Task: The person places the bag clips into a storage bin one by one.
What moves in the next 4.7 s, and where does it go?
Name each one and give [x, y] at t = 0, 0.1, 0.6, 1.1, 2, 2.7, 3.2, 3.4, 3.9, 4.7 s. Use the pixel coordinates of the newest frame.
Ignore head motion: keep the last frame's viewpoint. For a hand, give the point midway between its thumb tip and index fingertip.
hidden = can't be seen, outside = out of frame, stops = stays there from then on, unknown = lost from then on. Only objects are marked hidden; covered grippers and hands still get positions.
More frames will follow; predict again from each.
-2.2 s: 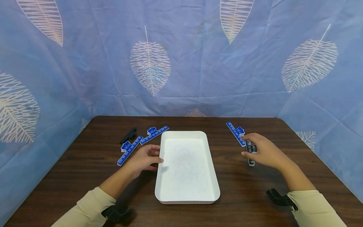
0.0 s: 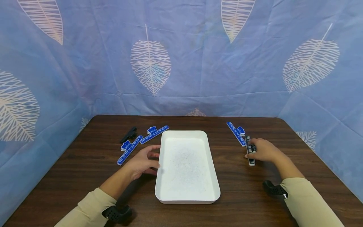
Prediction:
black piano-key bag clip: [250, 150] [250, 151] [251, 152] [253, 153] [249, 153] [239, 150] [233, 146] [228, 146] [220, 145] [209, 146]
right hand: [251, 150] [251, 150] [252, 151] [253, 153] [249, 151] [240, 148] [233, 145] [229, 144] [220, 144] [208, 147]

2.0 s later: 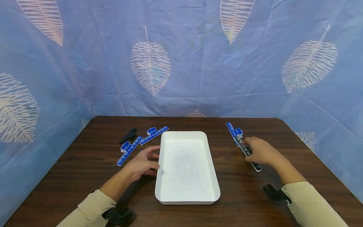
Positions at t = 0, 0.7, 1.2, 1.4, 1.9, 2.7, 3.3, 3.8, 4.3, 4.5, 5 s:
black piano-key bag clip: [248, 154] [239, 150] [232, 147] [228, 146] [220, 145] [209, 147] [201, 147] [194, 147] [192, 148] stops
right hand: [248, 151] [240, 149] [233, 146] [229, 145] [220, 144] [208, 147] [200, 147] [194, 148] stops

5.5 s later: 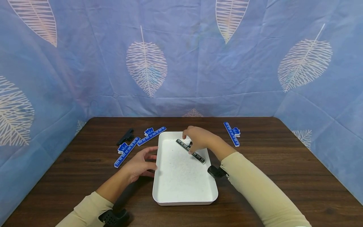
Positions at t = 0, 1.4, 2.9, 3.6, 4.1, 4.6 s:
right hand: [190, 147] [205, 151] [228, 142] [233, 136] [233, 132] [233, 132]

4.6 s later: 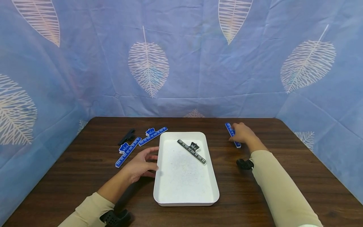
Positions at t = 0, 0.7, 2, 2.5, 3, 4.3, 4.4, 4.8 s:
blue piano-key bag clip: [234, 135] [234, 136] [227, 136] [219, 136] [210, 138] [186, 144] [184, 145] [182, 151]
right hand: [235, 133] [234, 134] [228, 135] [221, 136] [211, 137] [186, 146] [185, 147] [183, 152]

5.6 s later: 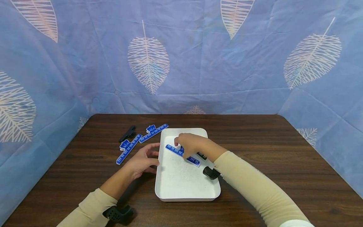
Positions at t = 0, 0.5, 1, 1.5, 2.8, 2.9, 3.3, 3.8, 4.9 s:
left hand: [165, 154] [165, 154] [165, 154] [165, 154] [164, 156] [164, 156] [162, 156] [157, 151] [146, 148]
right hand: [183, 152] [184, 150] [189, 147] [200, 143] [217, 148] [218, 148] [219, 151] [219, 154] [215, 156]

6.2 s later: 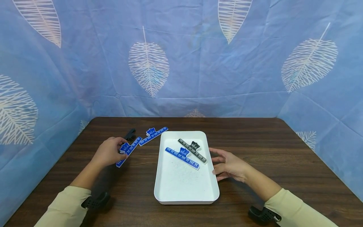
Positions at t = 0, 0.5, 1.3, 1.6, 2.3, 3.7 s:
blue piano-key bag clip: [128, 151] [129, 151] [127, 153] [126, 152] [127, 149] [136, 149]
left hand: [131, 149] [134, 149] [133, 150] [133, 150] [133, 149] [143, 147]

